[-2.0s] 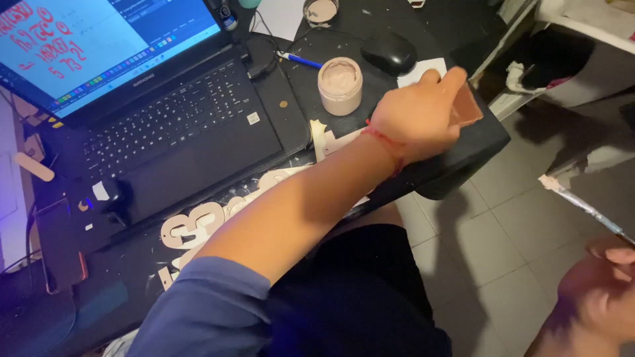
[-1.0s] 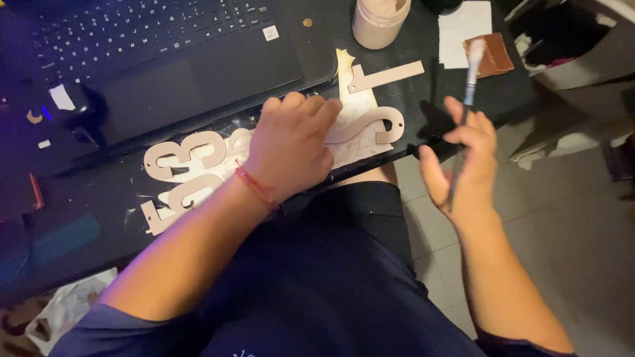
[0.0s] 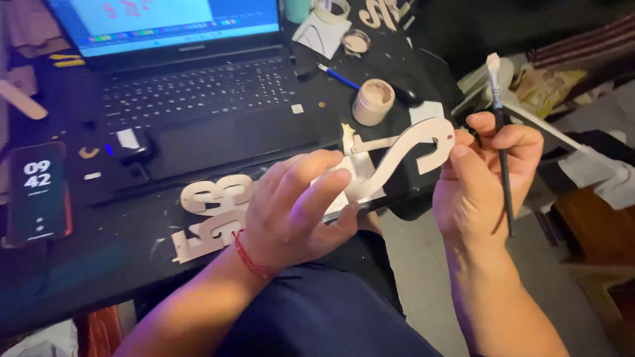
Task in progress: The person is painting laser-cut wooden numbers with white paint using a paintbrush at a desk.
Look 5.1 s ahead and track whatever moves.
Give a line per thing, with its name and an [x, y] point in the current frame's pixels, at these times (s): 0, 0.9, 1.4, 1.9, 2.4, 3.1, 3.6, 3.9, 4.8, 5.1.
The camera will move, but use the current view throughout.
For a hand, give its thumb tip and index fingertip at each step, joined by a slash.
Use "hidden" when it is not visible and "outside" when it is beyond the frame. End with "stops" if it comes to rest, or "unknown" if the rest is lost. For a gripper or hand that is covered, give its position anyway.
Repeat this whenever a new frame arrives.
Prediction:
plain wooden number 2: [399, 154] [342, 163] [346, 147] [346, 134] [284, 123] [313, 137] [362, 140] [353, 144] [365, 188] [380, 200]
left hand: [351, 194]/[344, 174] [299, 250]/[125, 313] [298, 241]/[127, 297] [288, 230]/[141, 172] [233, 215]/[287, 159] [262, 219]/[325, 174] [285, 226]/[354, 178] [282, 222]/[349, 183] [304, 257]/[366, 187] [320, 260]/[356, 190]
right hand: [459, 148]/[500, 146] [480, 111]/[570, 99] [462, 92]/[538, 80] [516, 122]/[581, 103] [558, 115]/[551, 24] [349, 107]/[386, 91] [404, 107]/[448, 98] [392, 114]/[441, 102] [405, 156]/[464, 133] [446, 129]/[496, 140]

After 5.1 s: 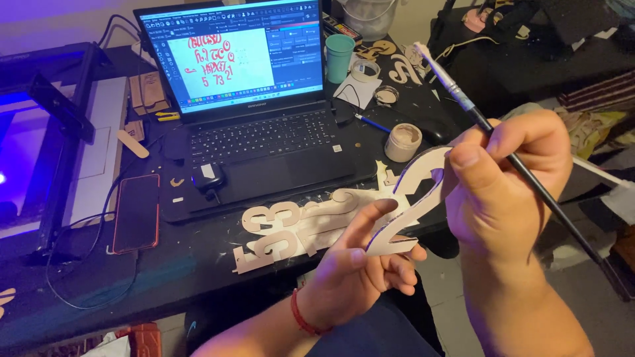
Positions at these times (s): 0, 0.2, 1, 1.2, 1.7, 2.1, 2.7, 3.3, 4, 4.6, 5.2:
plain wooden number 2: [417, 206] [416, 207] [429, 195] [400, 173] [401, 175] [403, 175] [426, 187] [423, 199] hidden hidden [406, 204]
ornate curly wooden number 2: [330, 205] [330, 205] hidden hidden hidden hidden hidden [332, 206] [384, 209] [393, 206] [397, 211]
left hand: [368, 257]/[396, 206] [374, 256]/[386, 203] [387, 257]/[363, 195] [367, 227]/[313, 202] [364, 232]/[307, 199] [367, 232]/[309, 204] [385, 245]/[358, 171] [318, 216]/[313, 218] [354, 203]/[357, 205] [329, 193]/[324, 187] [329, 200]/[328, 194]
right hand: [460, 146]/[499, 154] [453, 147]/[494, 151] [505, 147]/[514, 156] [490, 161]/[518, 150] [478, 162]/[507, 166] [474, 162]/[498, 163] [480, 177]/[507, 179] [464, 205]/[475, 206] [433, 197]/[456, 199] [470, 196]/[508, 200] [476, 205]/[509, 201]

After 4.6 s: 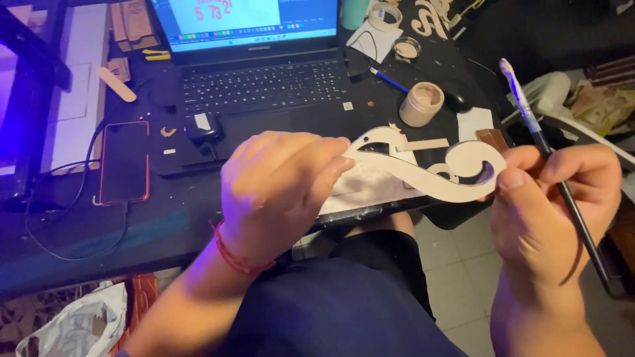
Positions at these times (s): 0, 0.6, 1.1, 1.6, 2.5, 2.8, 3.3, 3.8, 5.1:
ornate curly wooden number 2: [417, 177] [421, 183] [422, 188] [423, 182] [416, 183] [409, 179] [431, 172] [444, 167] [427, 188]
left hand: [346, 156]/[341, 149] [348, 165]/[346, 157] [343, 152]/[336, 156] [347, 153]/[338, 147] [353, 162]/[347, 157] [354, 163]/[349, 159] [338, 162]/[348, 177] [347, 162]/[340, 180] [363, 161]/[363, 156]
right hand: [508, 171]/[553, 178] [514, 181]/[555, 180] [520, 197]/[565, 193] [515, 191]/[563, 202] [501, 181]/[536, 184] [483, 181]/[514, 182] [521, 204]/[575, 220] [526, 209]/[590, 217] [523, 196]/[552, 196]

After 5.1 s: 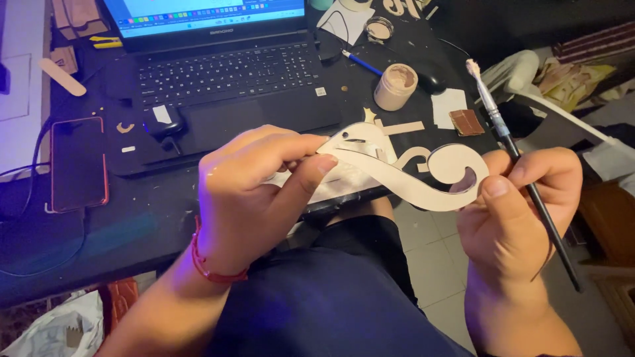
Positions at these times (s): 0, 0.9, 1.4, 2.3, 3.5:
ornate curly wooden number 2: [397, 178] [398, 177] [411, 177] [483, 147] [437, 48]
left hand: [328, 153]/[327, 148] [332, 149]/[327, 151] [349, 160]/[340, 162] [372, 195]/[366, 191] [347, 108]/[348, 94]
right hand: [493, 181]/[521, 179] [505, 185]/[525, 183] [493, 177]/[521, 175] [520, 159]/[532, 164] [462, 54]/[471, 48]

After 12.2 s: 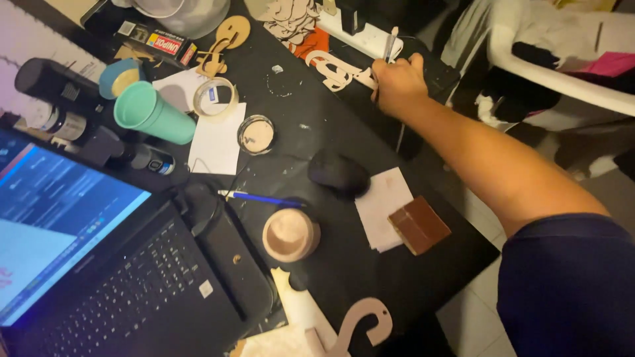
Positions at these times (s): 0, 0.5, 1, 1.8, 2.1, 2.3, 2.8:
plain wooden number 2: [351, 322] [351, 322] [351, 322] outside outside outside outside
wooden number 1: [365, 77] [370, 103] hidden hidden hidden hidden hidden
right hand: [378, 91]/[383, 82] [366, 88]/[388, 74] [561, 171]/[556, 161] outside outside outside outside

